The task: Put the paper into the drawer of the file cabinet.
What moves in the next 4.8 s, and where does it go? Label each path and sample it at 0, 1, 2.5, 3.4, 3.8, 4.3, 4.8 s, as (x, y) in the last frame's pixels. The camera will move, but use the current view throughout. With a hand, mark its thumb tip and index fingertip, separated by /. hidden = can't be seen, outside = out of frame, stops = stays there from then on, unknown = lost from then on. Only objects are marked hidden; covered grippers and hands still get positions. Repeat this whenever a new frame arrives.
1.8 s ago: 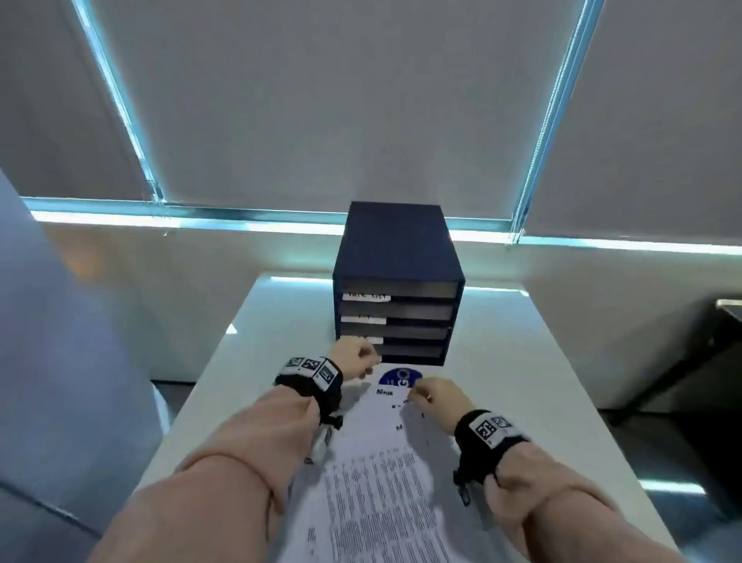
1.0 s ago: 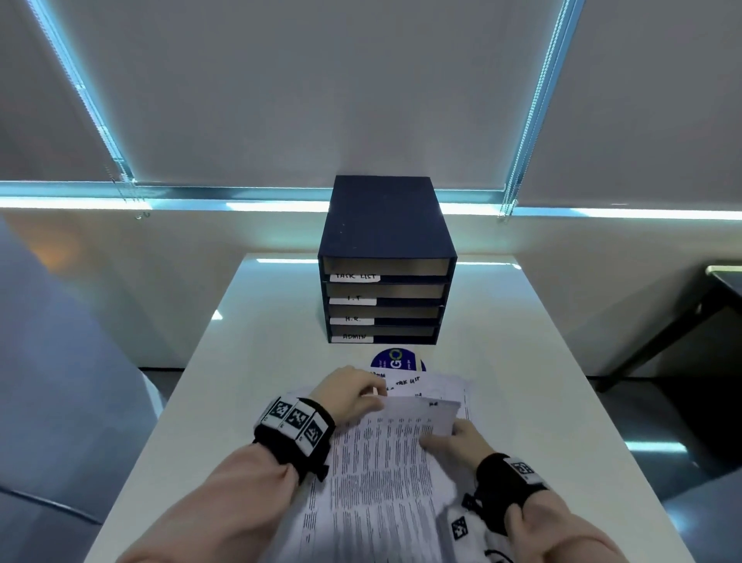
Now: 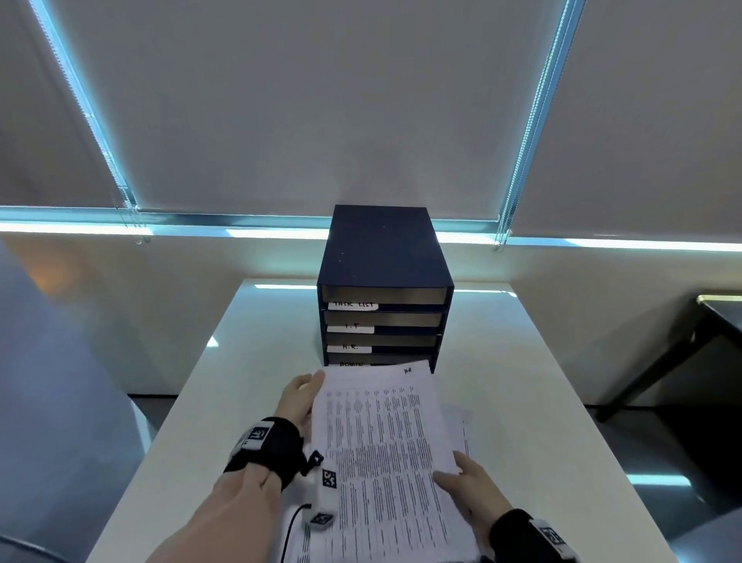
printed paper marked H.R.: (385, 462) (381, 342) hidden hidden hidden hidden hidden
printed paper marked H.R.: hidden (388, 460) (383, 458) (389, 431) (384, 374) hidden hidden
left hand: (324, 377)/(316, 380) (349, 358)/(347, 358) (327, 360)/(328, 361) (338, 401)/(340, 406) (343, 388)/(346, 388) (355, 347)/(346, 342) (348, 451)/(337, 442)
right hand: (433, 467)/(439, 448) (418, 361)/(422, 356) (432, 472)/(427, 461) (441, 461)/(450, 445) (422, 373)/(433, 366) (414, 349)/(410, 342) (438, 462)/(435, 458)

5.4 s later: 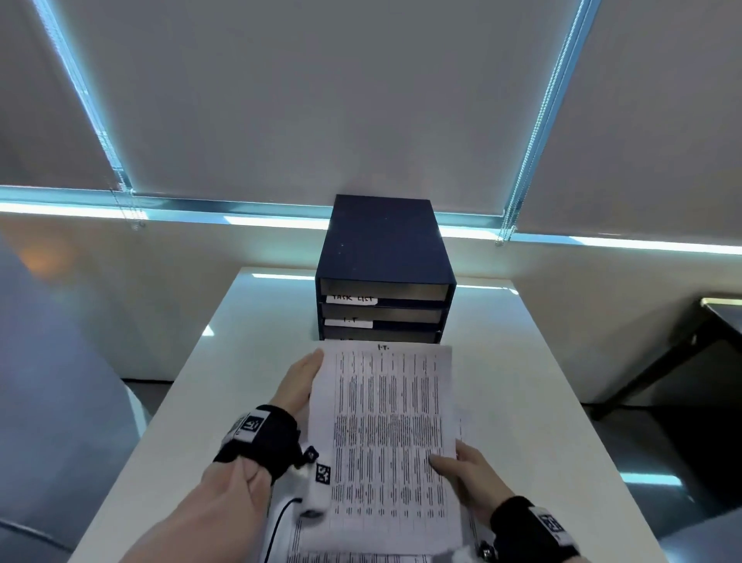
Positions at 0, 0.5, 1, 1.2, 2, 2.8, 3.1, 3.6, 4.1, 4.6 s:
printed paper marked I.T.: (383, 441) (382, 434) (387, 383) (388, 359) hidden hidden hidden hidden hidden hidden
printed paper marked H.R.: hidden hidden (361, 454) (361, 454) (361, 454) (367, 465) (374, 453) (368, 446) (384, 377) (378, 341)
left hand: (324, 348)/(339, 354) (321, 348)/(333, 356) (340, 384)/(347, 385) (342, 367)/(349, 369) (345, 385)/(341, 388) (328, 379)/(324, 373) (311, 377)/(323, 375) (304, 371)/(305, 373) (341, 377)/(341, 379) (344, 350)/(338, 346)
right hand: (430, 462)/(423, 452) (433, 449)/(438, 428) (436, 398)/(434, 389) (428, 356)/(430, 352) (413, 386)/(407, 389) (410, 473)/(418, 475) (425, 458)/(420, 446) (413, 475)/(428, 443) (435, 398)/(439, 383) (419, 359)/(425, 355)

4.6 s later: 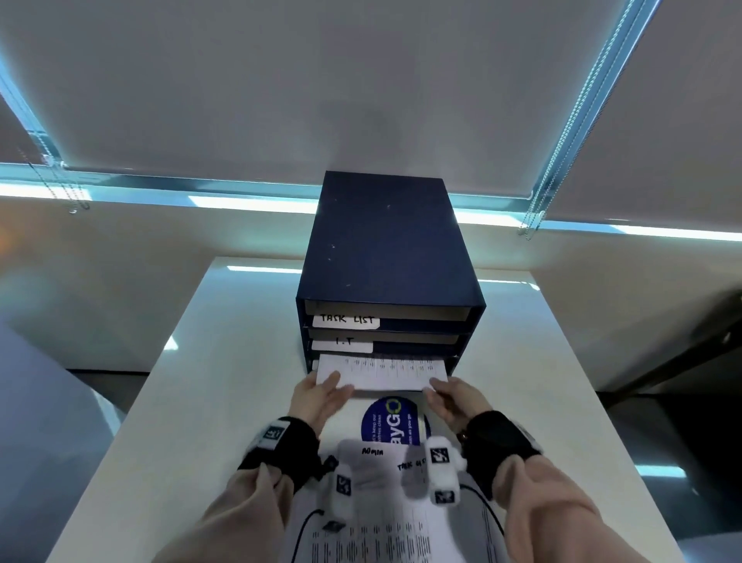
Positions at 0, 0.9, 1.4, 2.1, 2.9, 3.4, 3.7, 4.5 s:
printed paper marked Admin: (383, 540) (383, 540) (368, 541) (374, 484) (395, 419) (383, 399) hidden hidden
printed paper marked I.T.: hidden hidden hidden hidden (385, 534) (385, 534) (385, 534) (368, 544)
left hand: (338, 379)/(330, 370) (326, 515)/(328, 511) (334, 493)/(331, 500) (297, 405)/(321, 390) (330, 453)/(338, 450) (332, 402)/(324, 393) (341, 384)/(344, 378) (320, 529)/(317, 527)
right hand: (431, 389)/(438, 385) (457, 551)/(454, 525) outside/(464, 529) (456, 553)/(452, 538) (465, 471)/(453, 461) (425, 415)/(433, 416) (419, 386)/(414, 380) outside/(436, 520)

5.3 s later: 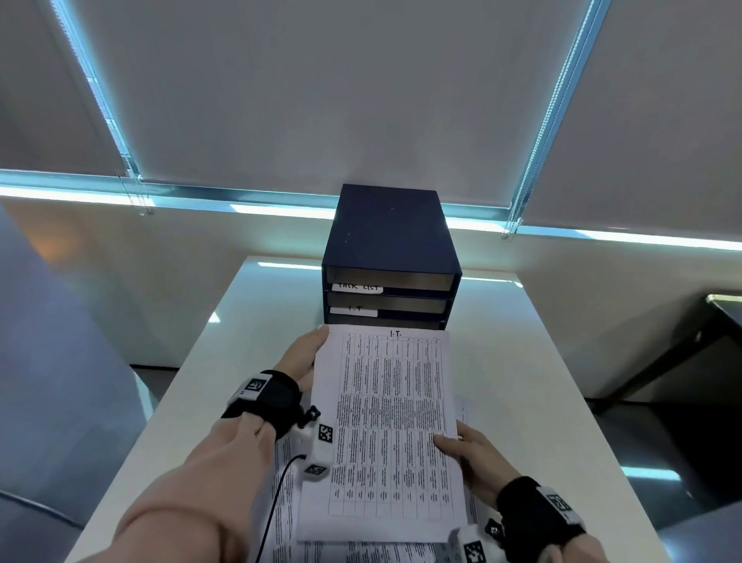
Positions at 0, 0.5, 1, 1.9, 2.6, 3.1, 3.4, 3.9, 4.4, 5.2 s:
printed paper marked I.T.: (383, 427) (391, 405) (389, 349) hidden hidden hidden hidden hidden hidden hidden
printed paper marked Task List: hidden (381, 448) (381, 448) (381, 448) (381, 446) (380, 437) (386, 408) (393, 315) (389, 280) hidden
printed paper marked Admin: hidden hidden hidden hidden hidden hidden hidden (390, 441) (390, 441) (395, 458)
left hand: (328, 328)/(345, 334) (341, 337)/(348, 342) (347, 347)/(356, 347) (359, 407)/(351, 403) (345, 349)/(352, 349) (325, 331)/(340, 324) (323, 317)/(332, 320) (352, 330)/(363, 331) (352, 288)/(353, 286) (375, 378)/(371, 378)
right hand: (435, 445)/(423, 428) (427, 433)/(449, 414) (427, 337)/(426, 325) (421, 422)/(417, 423) (431, 442)/(438, 425) (436, 422)/(426, 405) (435, 424)/(429, 404) (437, 317)/(430, 312) (431, 297)/(434, 288) (452, 437)/(468, 410)

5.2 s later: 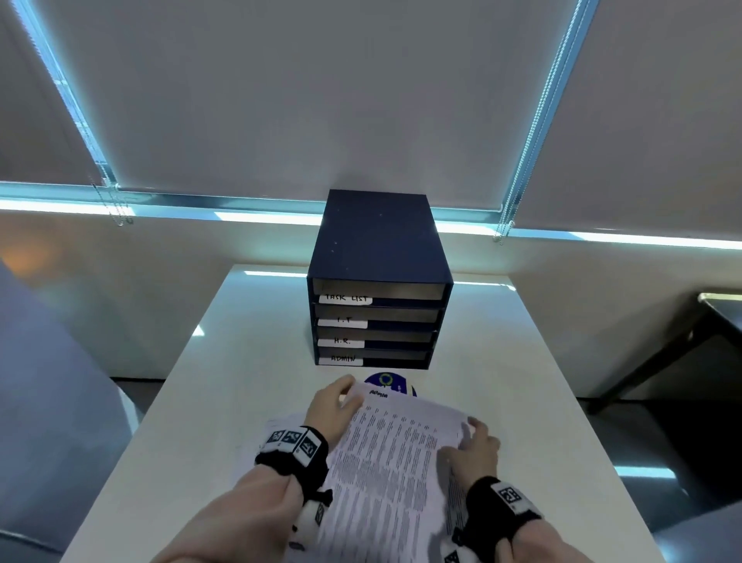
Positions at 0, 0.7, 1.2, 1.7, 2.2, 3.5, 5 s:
printed paper marked Admin: (388, 476) (381, 437) (377, 462) (377, 396) (377, 380) hidden hidden
printed paper marked Task List: hidden hidden hidden (359, 508) (359, 508) (348, 517) (388, 348)
left hand: (364, 396)/(361, 395) (316, 360)/(329, 351) (320, 405)/(318, 401) (336, 391)/(340, 392) (336, 365)/(334, 372) (323, 480)/(327, 457) (343, 351)/(354, 348)
right hand: (446, 454)/(463, 424) (438, 454)/(425, 434) (431, 474)/(422, 460) (423, 395)/(422, 387) (415, 385)/(412, 377) (414, 486)/(417, 464) (436, 345)/(430, 333)

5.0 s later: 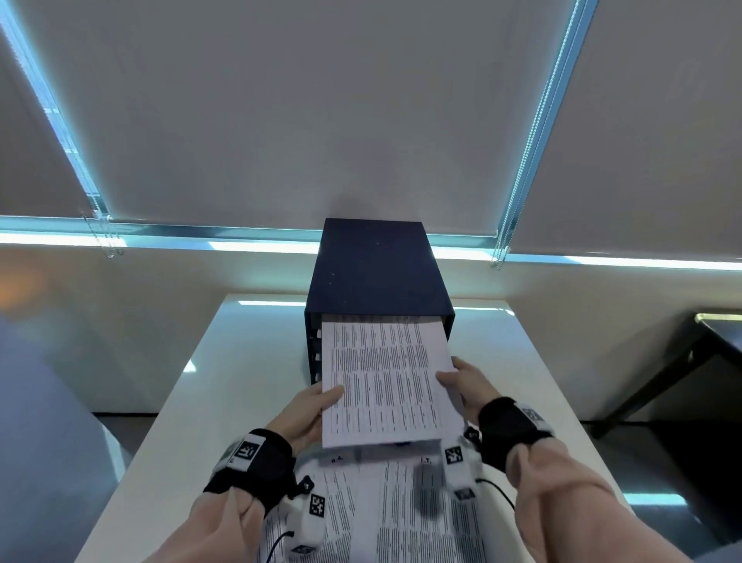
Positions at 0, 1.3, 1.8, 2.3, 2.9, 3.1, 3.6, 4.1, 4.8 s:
printed paper marked I.T.: (423, 511) (417, 540) (393, 494) (383, 483) (385, 387) (375, 378) hidden hidden hidden
printed paper marked H.R.: (336, 511) (336, 511) (336, 511) (336, 511) (336, 511) (336, 511) (336, 511) (336, 511) (383, 549)
left hand: (343, 390)/(354, 385) (391, 488)/(365, 435) (333, 412)/(348, 412) (317, 407)/(330, 406) (341, 403)/(348, 403) (327, 393)/(331, 394) (334, 384)/(341, 387) (292, 497)/(299, 462) (318, 413)/(320, 410)
right hand: (439, 380)/(432, 366) (444, 519)/(439, 491) (429, 484)/(441, 481) (433, 486)/(439, 464) (429, 393)/(431, 384) (419, 402)/(430, 406) (406, 369)/(397, 363) (397, 512)/(395, 501) (419, 505)/(431, 479)

